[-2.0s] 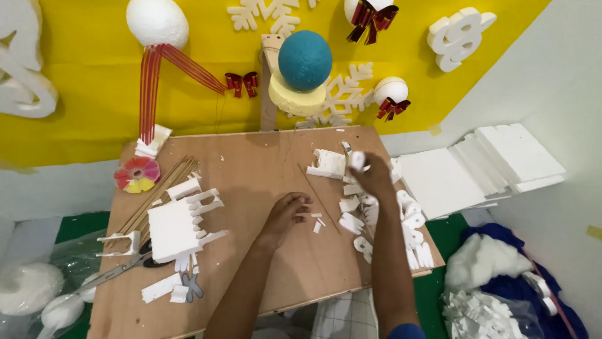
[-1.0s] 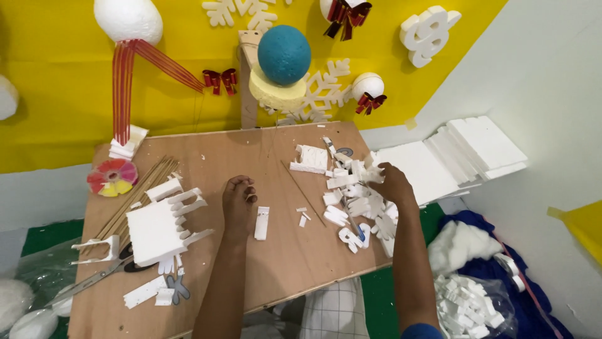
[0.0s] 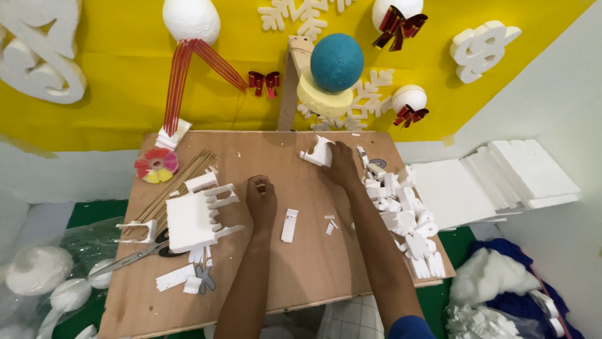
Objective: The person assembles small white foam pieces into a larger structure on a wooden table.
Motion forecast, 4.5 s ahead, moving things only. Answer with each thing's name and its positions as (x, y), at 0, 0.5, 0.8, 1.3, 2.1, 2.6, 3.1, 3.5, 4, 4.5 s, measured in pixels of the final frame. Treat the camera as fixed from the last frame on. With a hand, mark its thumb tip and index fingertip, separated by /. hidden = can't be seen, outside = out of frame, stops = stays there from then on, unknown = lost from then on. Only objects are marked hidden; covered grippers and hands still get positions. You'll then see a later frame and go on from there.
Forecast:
carved white foam block: (318, 152) (305, 153) (308, 151) (306, 153) (303, 162) stops
left hand: (268, 184)/(266, 179) (271, 187)/(269, 179) (271, 187)/(269, 180) (272, 187)/(270, 178) (287, 186)/(286, 169) (286, 182)/(287, 172) (285, 180)/(285, 173) (284, 181)/(284, 174) stops
right hand: (321, 168)/(329, 143) (311, 168)/(321, 147) (325, 183)/(329, 169) (319, 169)/(314, 150) (313, 178)/(310, 160) (315, 176)/(312, 161) (316, 175)/(310, 163) (314, 177)/(310, 163) (308, 178)/(310, 164) (309, 176)/(306, 164)

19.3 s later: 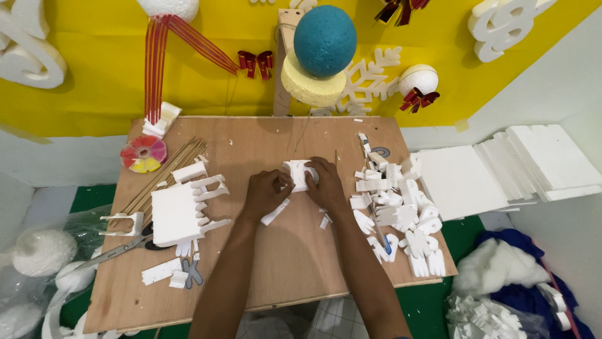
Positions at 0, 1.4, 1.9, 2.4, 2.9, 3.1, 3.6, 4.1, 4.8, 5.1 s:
right hand: (308, 172)/(305, 165) (307, 188)/(312, 156) (304, 188)/(310, 156) (305, 187)/(308, 156) (305, 186)/(307, 158) stops

